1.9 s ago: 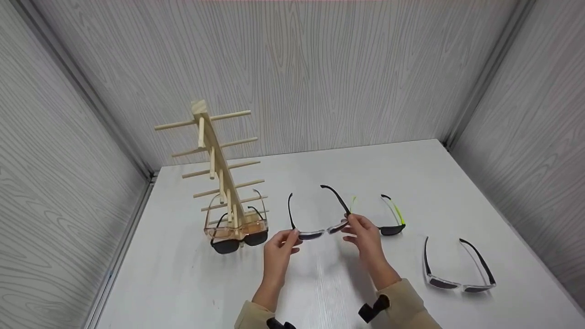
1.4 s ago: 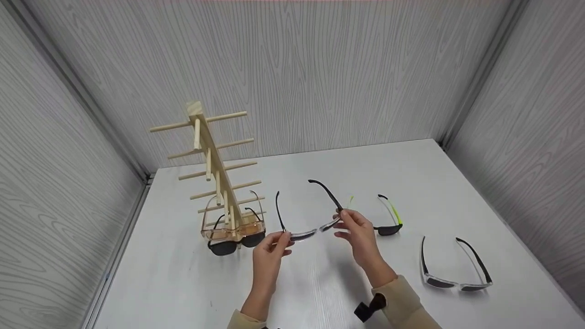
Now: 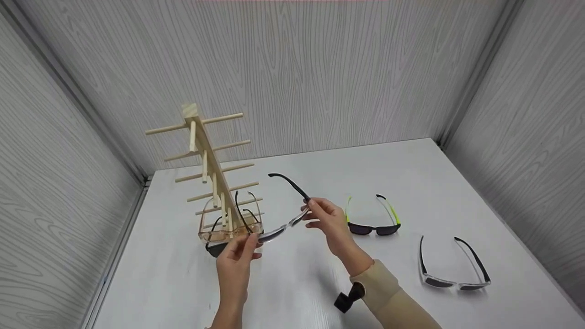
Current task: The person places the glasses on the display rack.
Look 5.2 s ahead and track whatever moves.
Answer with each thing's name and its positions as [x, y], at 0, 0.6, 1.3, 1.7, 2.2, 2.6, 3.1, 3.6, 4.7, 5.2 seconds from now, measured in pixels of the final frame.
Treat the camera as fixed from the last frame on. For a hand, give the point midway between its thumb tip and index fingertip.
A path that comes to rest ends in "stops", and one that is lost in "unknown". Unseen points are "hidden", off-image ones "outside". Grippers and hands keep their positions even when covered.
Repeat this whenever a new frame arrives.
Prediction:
clear-framed sunglasses with purple lenses: [286, 226] [268, 227] [244, 225] [234, 219] [226, 217] stops
left hand: [253, 230] [232, 230] [206, 222] [197, 217] [189, 213] [188, 212] [187, 214] [182, 220] [221, 241] [244, 246]
right hand: [303, 199] [285, 200] [267, 203] [260, 202] [254, 203] [251, 204] [250, 207] [257, 209] [273, 228] [285, 233]

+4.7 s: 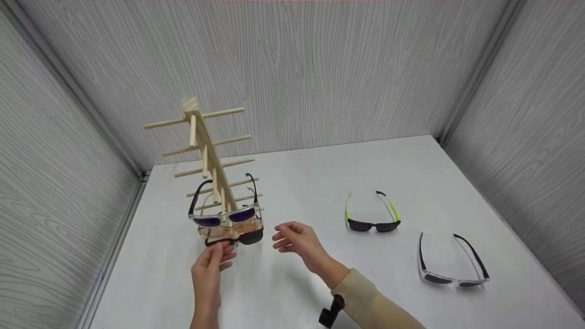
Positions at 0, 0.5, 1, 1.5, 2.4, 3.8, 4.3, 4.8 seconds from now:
left hand: [221, 237] [244, 241] [259, 240] [280, 240] [308, 241] [333, 223] [339, 218] [344, 215]
right hand: [273, 224] [285, 229] [300, 227] [321, 226] [362, 225] [403, 218] [401, 217] [397, 216]

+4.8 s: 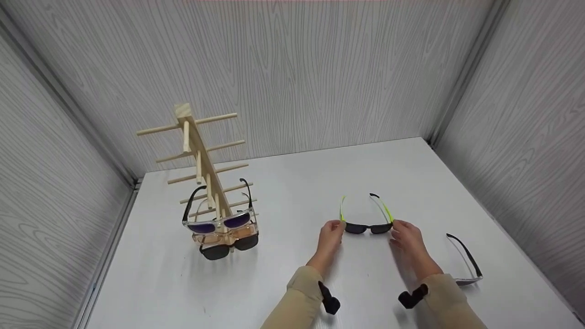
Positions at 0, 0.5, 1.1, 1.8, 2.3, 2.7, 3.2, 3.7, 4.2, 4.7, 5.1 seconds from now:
black sunglasses with neon yellow arms: [367, 227] [367, 226] [365, 229] [360, 228] [360, 231] [356, 233] [351, 231] [345, 230] [341, 229] [333, 228] [326, 225]
left hand: [339, 218] [341, 217] [338, 219] [331, 218] [329, 220] [325, 221] [318, 220] [312, 220] [305, 221] [296, 222] [288, 220]
right hand: [391, 218] [388, 217] [384, 218] [381, 218] [380, 220] [376, 221] [371, 220] [365, 217] [360, 214] [352, 211] [344, 207]

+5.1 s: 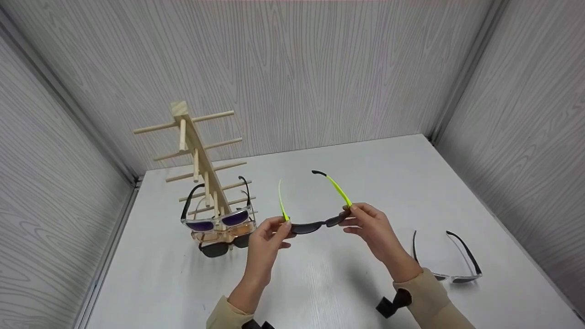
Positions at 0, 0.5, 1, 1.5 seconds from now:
black sunglasses with neon yellow arms: [324, 223] [314, 219] [305, 213] [291, 208]
left hand: [286, 218] [274, 215] [262, 211] [248, 209]
right hand: [343, 205] [333, 198] [324, 192] [309, 185]

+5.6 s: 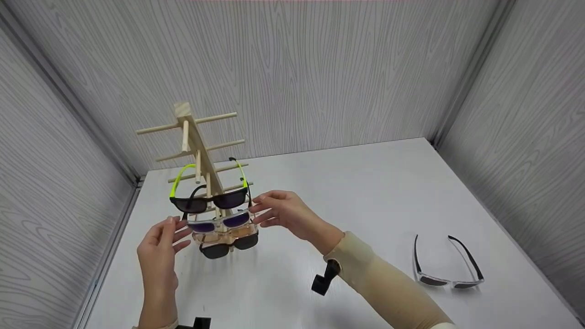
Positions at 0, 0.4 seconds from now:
left hand: [173, 212] [184, 219]

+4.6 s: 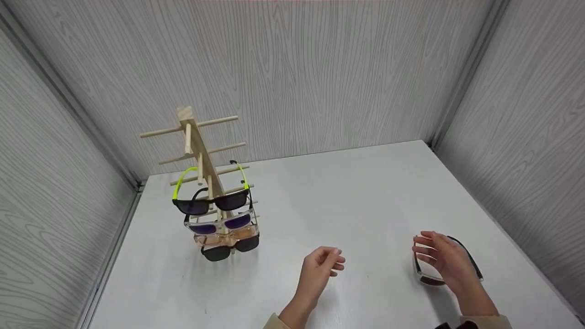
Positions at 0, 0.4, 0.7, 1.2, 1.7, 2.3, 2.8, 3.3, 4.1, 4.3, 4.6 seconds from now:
clear-framed sunglasses with dark gray lenses: [442, 281] [442, 281] [442, 281] [442, 281] [442, 281] [442, 281] [448, 282] [442, 275] [421, 254] [414, 251] [407, 245]
left hand: [336, 246] [348, 243] [359, 243] [380, 247] [393, 250] [404, 257] [413, 262] [409, 256] [387, 236] [380, 232] [373, 227]
right hand: [421, 229] [446, 231] [463, 232] [485, 236] [493, 245] [480, 259] [465, 263] [462, 258] [445, 239] [438, 236] [432, 230]

